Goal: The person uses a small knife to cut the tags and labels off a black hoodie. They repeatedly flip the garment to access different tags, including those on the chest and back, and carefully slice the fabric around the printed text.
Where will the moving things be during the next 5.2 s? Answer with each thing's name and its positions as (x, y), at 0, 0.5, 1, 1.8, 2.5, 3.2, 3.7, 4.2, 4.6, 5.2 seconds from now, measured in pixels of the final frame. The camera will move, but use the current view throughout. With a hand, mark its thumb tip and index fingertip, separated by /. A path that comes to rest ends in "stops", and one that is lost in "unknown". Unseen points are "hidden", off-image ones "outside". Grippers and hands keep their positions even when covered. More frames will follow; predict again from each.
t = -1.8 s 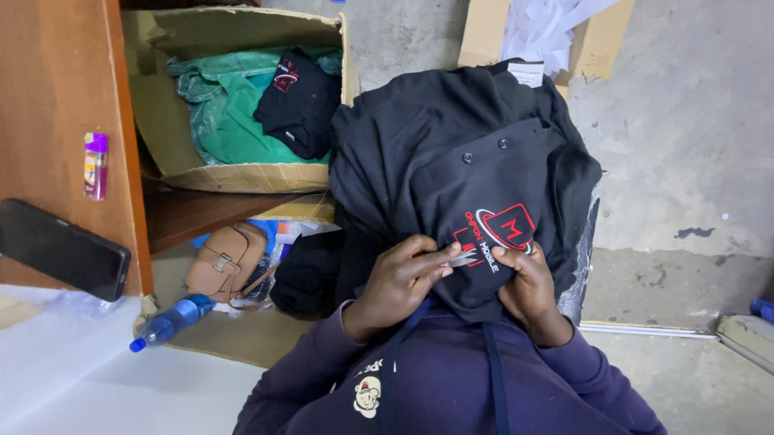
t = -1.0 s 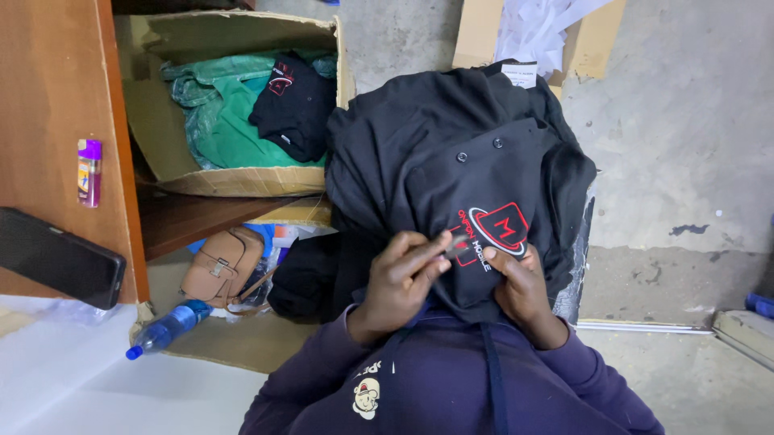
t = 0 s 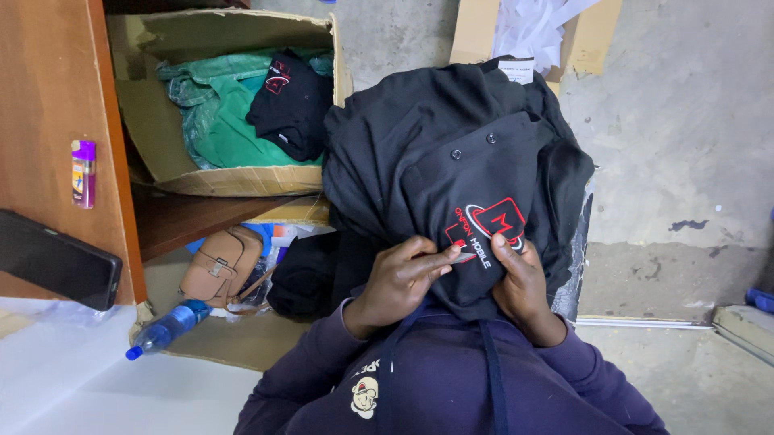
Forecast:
small metal thread snips: (460, 254) (458, 244) (470, 264) (476, 257) (471, 252) (466, 248) (444, 237) (448, 233) (434, 230) (436, 232)
left hand: (451, 273)/(462, 259) (451, 261)/(459, 244) (463, 284)/(472, 259) (473, 281)/(475, 258) (472, 274)/(478, 260) (463, 267)/(465, 250) (445, 257)/(439, 234) (446, 253)/(446, 237) (436, 253)/(430, 233) (438, 252)/(434, 235)
right hand: (496, 238)/(480, 240) (488, 244)/(476, 243) (514, 232)/(473, 231) (508, 216)/(495, 240) (509, 219)/(499, 244) (511, 219)/(490, 225) (483, 228)/(479, 217) (487, 233)/(479, 217) (494, 243)/(482, 218) (494, 247)/(486, 217)

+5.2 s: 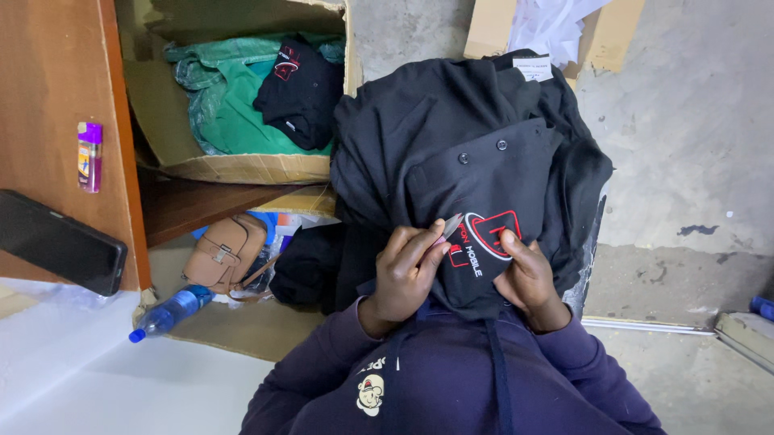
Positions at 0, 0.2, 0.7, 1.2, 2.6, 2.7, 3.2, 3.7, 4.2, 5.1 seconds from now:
black embroidered shirt: (478, 191) (480, 188) (472, 190) (430, 118) (494, 174) (496, 176) (531, 165) (487, 171) stops
small metal thread snips: (447, 230) (435, 209) (391, 104) (459, 388) (482, 244) (522, 303) (459, 251) (457, 295) (368, 233) (451, 246)
left hand: (448, 250)/(445, 233) (430, 231)/(423, 205) (402, 115)/(391, 109) (457, 380)/(488, 351) (477, 237)/(509, 236) (515, 287)/(546, 292) (476, 262)/(494, 256) (456, 284)/(464, 277) (384, 226)/(383, 202) (448, 266)/(447, 242)
right hand: (504, 246)/(497, 215) (499, 247)/(494, 218) (469, 283)/(463, 254) (463, 104)/(464, 66) (629, 194)/(611, 194) (591, 217)/(545, 225) (560, 229)/(549, 223) (547, 229)/(527, 215) (482, 249)/(479, 223) (492, 228)/(486, 218)

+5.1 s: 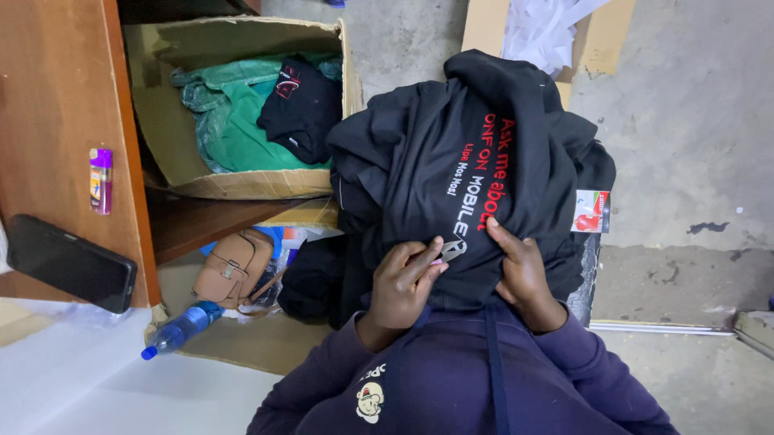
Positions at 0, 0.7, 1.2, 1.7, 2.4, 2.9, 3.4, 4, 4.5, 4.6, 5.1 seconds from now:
small metal thread snips: (449, 253) (452, 250) (440, 244) (438, 240) (442, 232) (444, 232) (445, 230) (450, 229) stops
left hand: (447, 272)/(445, 248) (447, 268)/(450, 253) (437, 260)/(435, 246) (436, 256)/(435, 238) (438, 249)/(444, 229) (443, 244)/(443, 229) (443, 242)/(443, 227) (452, 245)/(452, 225) stops
right hand: (489, 233)/(483, 224) (491, 233)/(487, 229) (489, 233)/(485, 227) (481, 238)/(480, 226) (479, 239)/(480, 225) (479, 243)/(480, 228) stops

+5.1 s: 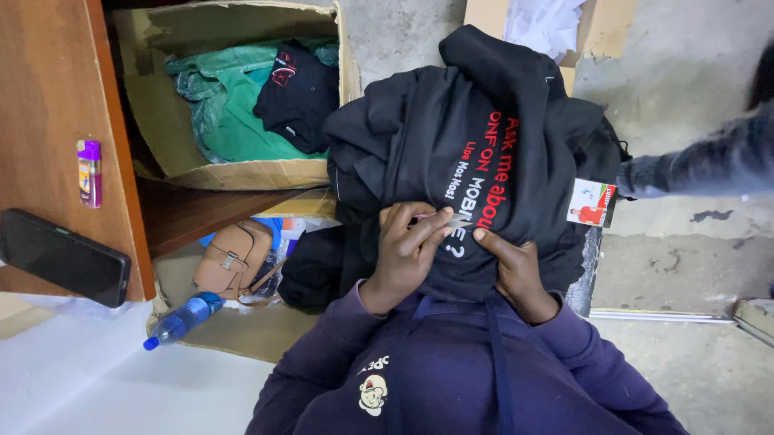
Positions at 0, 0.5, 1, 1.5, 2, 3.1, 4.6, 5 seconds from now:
small metal thread snips: (453, 221) (452, 220) (462, 229) (465, 218) (465, 218) (482, 250) (465, 209) (467, 212)
left hand: (451, 235)/(453, 217) (449, 233)/(453, 218) (458, 244)/(460, 223) (461, 235)/(463, 215) (461, 233)/(464, 215) (479, 266)/(487, 250) (463, 225)/(465, 203) (464, 225)/(468, 207)
right hand: (475, 237)/(484, 213) (475, 241)/(484, 220) (474, 241)/(482, 221) (479, 234)/(483, 216) (476, 236)/(483, 217) (506, 194)/(502, 198) (497, 224)/(491, 195) (498, 224)/(491, 197)

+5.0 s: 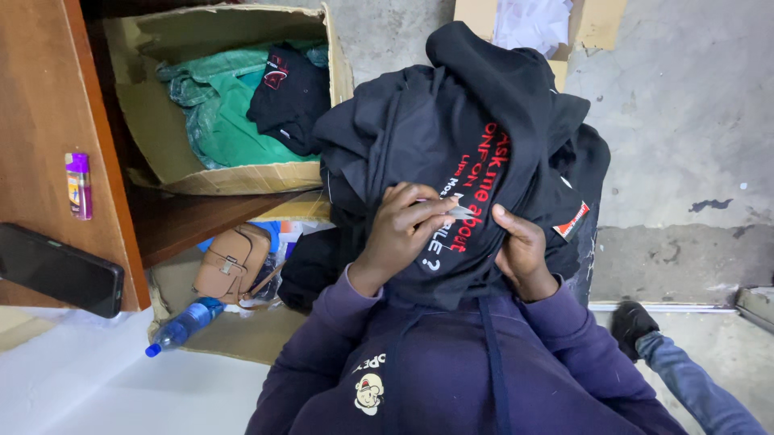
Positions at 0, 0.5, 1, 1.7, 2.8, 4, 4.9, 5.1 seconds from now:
small metal thread snips: (457, 211) (461, 199) (440, 199) (427, 224) (432, 221) (434, 212) (438, 209) (443, 207)
left hand: (454, 224)/(457, 206) (457, 215)/(459, 195) (437, 218)/(435, 195) (428, 240)/(428, 219) (427, 236)/(432, 220) (431, 226)/(431, 211) (435, 225)/(437, 207) (440, 224)/(442, 206)

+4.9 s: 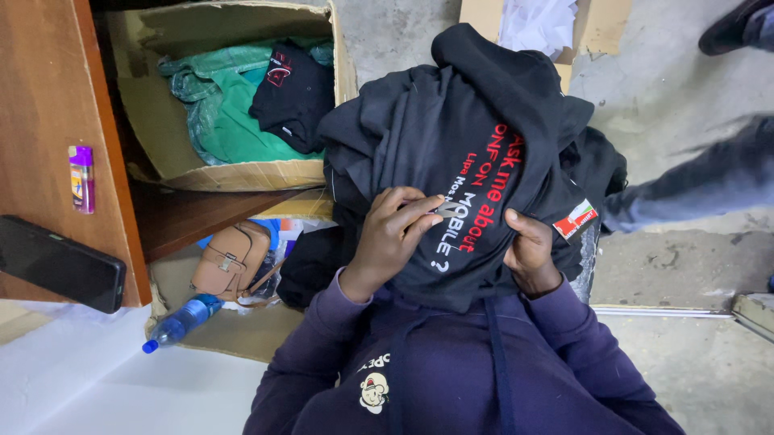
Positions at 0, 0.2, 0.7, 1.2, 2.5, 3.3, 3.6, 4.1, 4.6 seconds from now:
small metal thread snips: (445, 209) (450, 207) (444, 202) (465, 230) (451, 205) (441, 199) (442, 203) (443, 205) (442, 198)
left hand: (441, 225)/(444, 207) (446, 224)/(449, 206) (441, 219)/(442, 197) (461, 249)/(470, 228) (443, 226)/(449, 202) (436, 216)/(440, 193) (436, 219)/(442, 196) (437, 219)/(443, 199) (437, 215)/(443, 192)
right hand: (507, 222)/(496, 193) (505, 221)/(493, 192) (503, 229)/(493, 200) (529, 239)/(521, 216) (514, 216)/(504, 182) stops

